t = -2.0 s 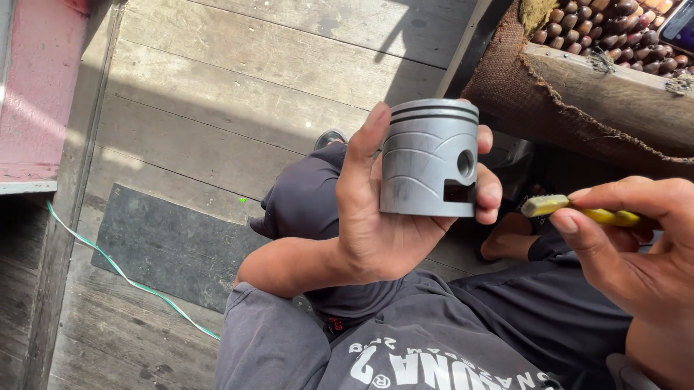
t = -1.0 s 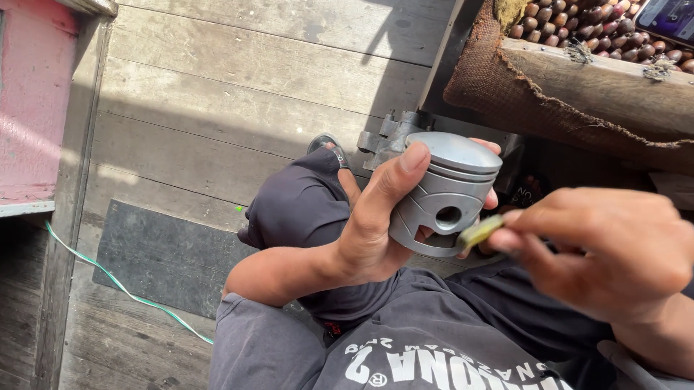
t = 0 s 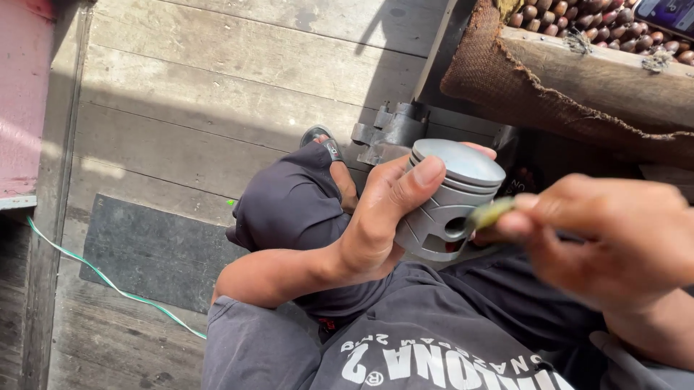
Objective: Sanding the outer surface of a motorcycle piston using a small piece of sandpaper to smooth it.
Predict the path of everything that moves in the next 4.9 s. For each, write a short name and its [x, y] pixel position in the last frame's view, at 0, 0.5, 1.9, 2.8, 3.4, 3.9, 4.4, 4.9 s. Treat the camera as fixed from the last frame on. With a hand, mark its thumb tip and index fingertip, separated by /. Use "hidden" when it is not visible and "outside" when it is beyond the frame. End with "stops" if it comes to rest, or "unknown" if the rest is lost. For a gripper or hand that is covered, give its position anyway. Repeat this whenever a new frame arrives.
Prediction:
gray metal piston: [448, 199] [446, 191] [471, 215] [448, 216] [438, 212] [440, 215] [446, 203] [440, 182]
small yellow-handled brush: [499, 210] [516, 181] [530, 193] [517, 224] [511, 208] [507, 200] [506, 183] [500, 203]
left hand: [430, 163]/[484, 156] [421, 141]/[486, 162] [477, 230]/[512, 177] [469, 227]/[465, 160] [467, 222]/[444, 158] [466, 218]/[445, 162] [468, 214]/[451, 149] [463, 206]/[437, 131]
right hand: [504, 213]/[527, 213] [515, 188]/[543, 187] [535, 194]/[562, 193] [514, 228]/[539, 218] [505, 216]/[539, 212] [503, 206]/[530, 206] [506, 192]/[538, 196] [497, 207]/[523, 211]

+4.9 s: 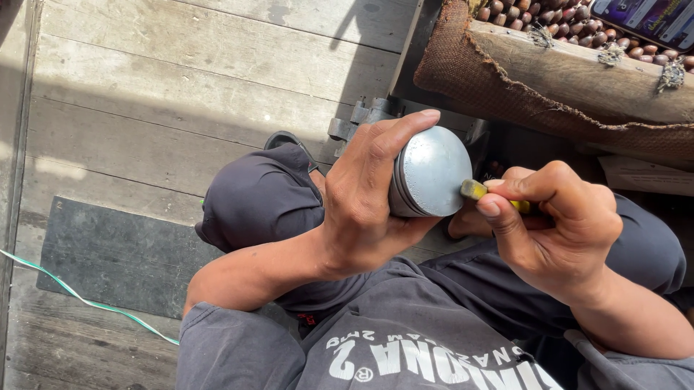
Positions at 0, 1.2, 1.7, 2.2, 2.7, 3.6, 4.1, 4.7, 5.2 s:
gray metal piston: [428, 173] [432, 179] [449, 198] [448, 186] [457, 195] [478, 221] [475, 219] [478, 223] [475, 238]
small yellow-handled brush: [486, 194] [492, 196] [499, 174] [469, 217] [488, 212] [609, 93] [670, 33] [558, 194] [533, 233]
left hand: [450, 197]/[427, 120] [455, 196]/[428, 121] [479, 206]/[456, 137] [451, 194]/[451, 126] [457, 206]/[462, 130] [482, 221]/[494, 155] [485, 226]/[486, 148] [474, 186]/[493, 152] [486, 203]/[506, 182]
right hand: [483, 198]/[508, 201] [490, 194]/[512, 195] [487, 175]/[520, 183] [467, 221]/[489, 216] [491, 214]/[518, 211] [634, 29]/[654, 57] [598, 45]/[644, 61] [504, 211]/[545, 193] [488, 280]/[549, 238]

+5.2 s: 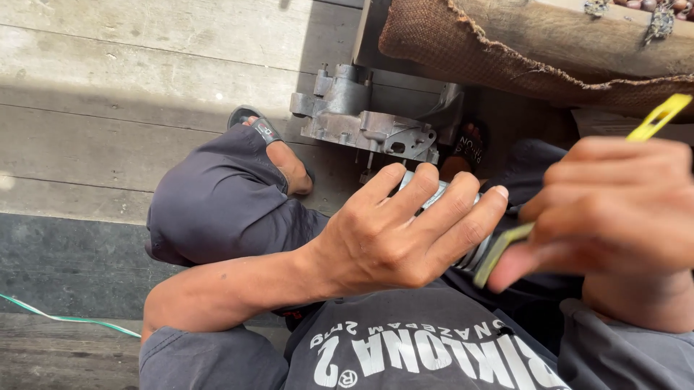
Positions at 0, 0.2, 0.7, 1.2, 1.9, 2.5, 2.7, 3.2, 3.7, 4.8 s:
gray metal piston: [464, 244] [458, 244] [465, 248] [465, 242] [450, 227] [449, 219] [446, 216] [448, 219] [447, 220] [454, 254]
small yellow-handled brush: [525, 232] [508, 249] [517, 233] [528, 208] [585, 145] [524, 208] [493, 238] [460, 267] [495, 220] [512, 216]
left hand: [474, 202]/[496, 181] [463, 204]/[492, 184] [467, 207]/[491, 188] [462, 202]/[487, 182] [453, 235]/[477, 171] [459, 237]/[474, 159] [451, 232]/[471, 155] [449, 195]/[468, 158] [447, 200]/[466, 163] [466, 211]/[487, 203]
right hand: [479, 284]/[543, 237] [461, 294]/[521, 263] [471, 285]/[535, 246] [490, 259]/[555, 222] [557, 183]/[628, 126] [502, 244]/[548, 199] [469, 275]/[514, 239] [434, 295]/[484, 270] [468, 257]/[527, 230] [488, 253]/[545, 219]

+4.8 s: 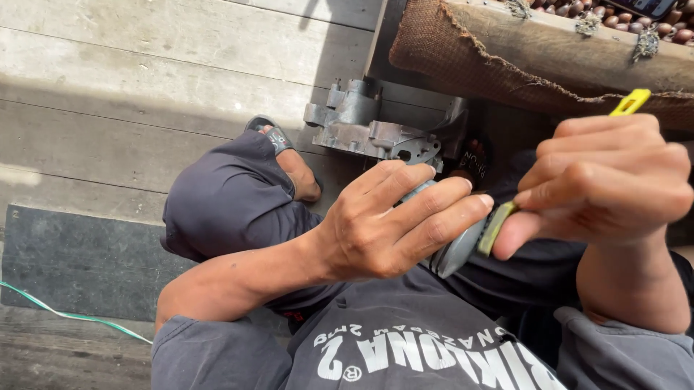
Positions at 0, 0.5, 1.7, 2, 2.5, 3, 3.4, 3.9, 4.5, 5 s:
gray metal piston: [453, 245] [452, 246] [436, 221] [435, 215] [452, 208] [456, 202] [456, 206] [447, 197] [439, 191] [432, 196]
small yellow-handled brush: [507, 210] [488, 238] [493, 215] [488, 212] [604, 148] [545, 178] [557, 176] [553, 171] [487, 203] [509, 153]
left hand: [464, 206]/[484, 196] [459, 213]/[482, 200] [443, 229]/[465, 173] [446, 220]/[461, 165] [472, 251]/[484, 165] [458, 190]/[497, 140] [469, 222]/[506, 147] [442, 184]/[501, 173] [443, 167]/[491, 134] [432, 180]/[488, 144]
right hand: [485, 244]/[538, 213] [472, 272]/[516, 242] [469, 245]/[526, 224] [468, 245]/[525, 222] [657, 158]/[594, 119] [557, 169]/[571, 137] [563, 177]/[576, 142] [534, 188]/[577, 153] [492, 214]/[511, 201] [502, 161]/[535, 150]

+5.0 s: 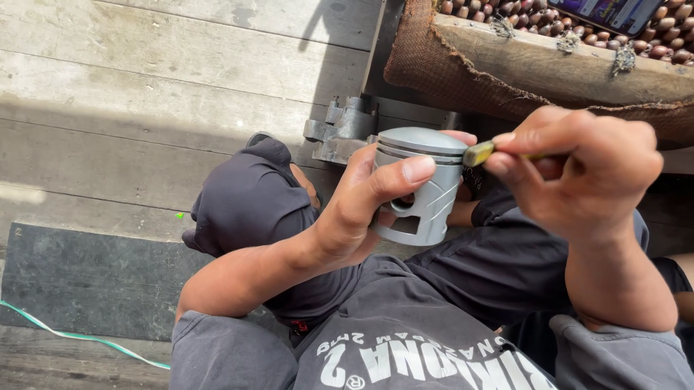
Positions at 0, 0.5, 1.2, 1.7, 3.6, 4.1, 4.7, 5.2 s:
gray metal piston: [419, 187] [416, 186] [417, 194] [421, 194] [363, 110] [372, 137] [408, 160] [408, 161]
small yellow-handled brush: [486, 151] [471, 167] [442, 238] [460, 211] [537, 76] [484, 138] [421, 223] [427, 195]
left hand: [417, 170]/[466, 142] [415, 172]/[460, 140] [411, 178]/[471, 150] [408, 169]/[479, 143] [347, 85]/[365, 82] [374, 132]/[394, 102] [377, 113]/[425, 92] [395, 127]/[415, 105]
right hand: [480, 158]/[508, 147] [473, 173]/[498, 172] [445, 236]/[463, 230] [462, 209]/[480, 205] [569, 89]/[557, 88] [462, 146]/[466, 125] [430, 225]/[432, 212] [452, 193]/[443, 186]

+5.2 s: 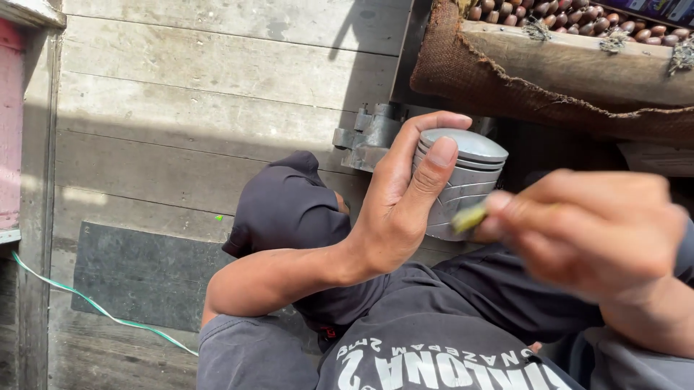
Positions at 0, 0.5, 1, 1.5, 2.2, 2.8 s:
gray metal piston: [459, 184] [444, 168] [437, 183] [442, 182] [444, 180] [457, 192]
small yellow-handled brush: [477, 216] [446, 228] [438, 234] [444, 225] [447, 228] [478, 209]
left hand: [446, 152]/[467, 126] [449, 166]/[440, 108] [442, 157]/[437, 135] [439, 155]/[439, 134] [428, 156]/[436, 123] [431, 143]/[462, 129]
right hand: [505, 214]/[496, 208] [467, 231]/[461, 222] [453, 231]/[451, 226] [472, 232]/[461, 222] [463, 229]/[462, 220] [500, 215]/[499, 205]

